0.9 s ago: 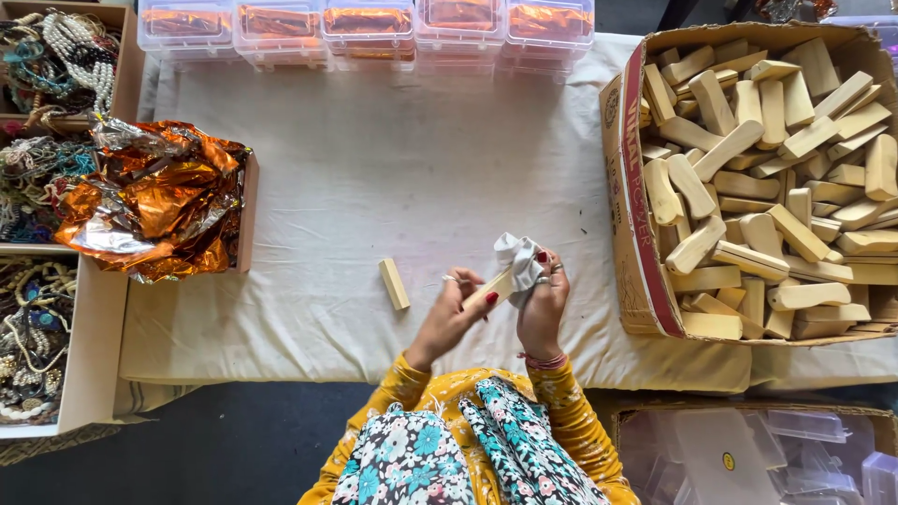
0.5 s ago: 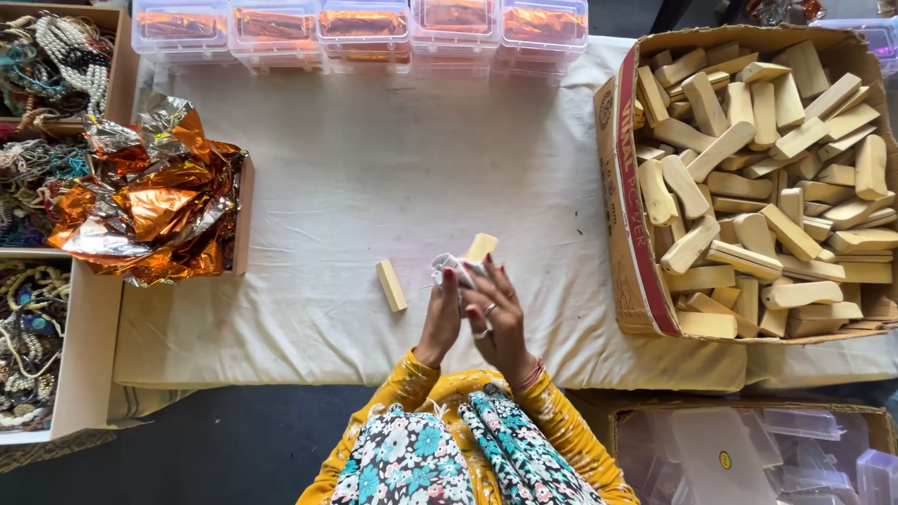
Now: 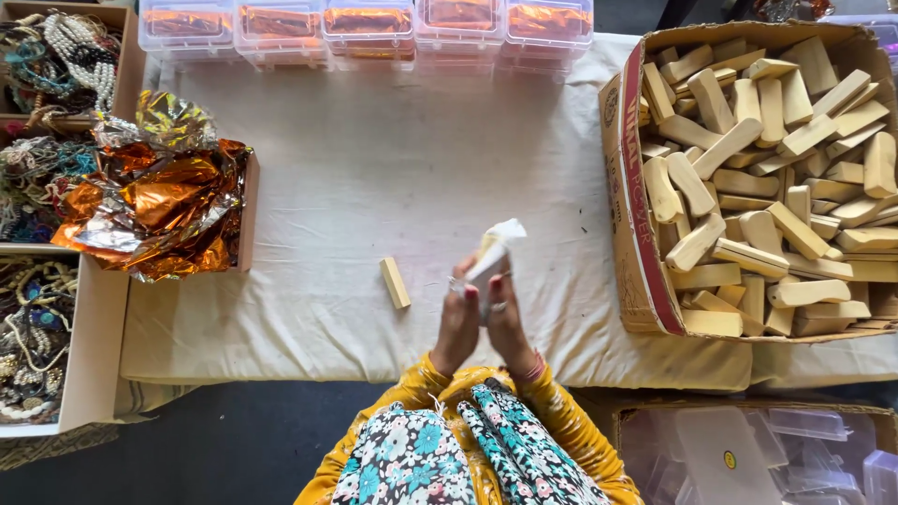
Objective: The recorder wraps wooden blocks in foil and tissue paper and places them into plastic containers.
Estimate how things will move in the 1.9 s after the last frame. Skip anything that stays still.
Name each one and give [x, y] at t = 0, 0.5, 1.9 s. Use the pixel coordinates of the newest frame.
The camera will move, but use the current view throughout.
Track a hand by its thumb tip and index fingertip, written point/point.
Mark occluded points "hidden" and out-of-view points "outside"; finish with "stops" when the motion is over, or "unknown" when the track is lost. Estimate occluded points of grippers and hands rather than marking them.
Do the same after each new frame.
light wooden block: [481, 257] [458, 244] [471, 262]
white cloth: [494, 252] [491, 263] [494, 281]
left hand: [463, 284]/[474, 255] [439, 268]/[464, 261] [461, 282]/[466, 255]
right hand: [497, 280]/[498, 238] [530, 257]/[528, 241] [510, 275]/[500, 273]

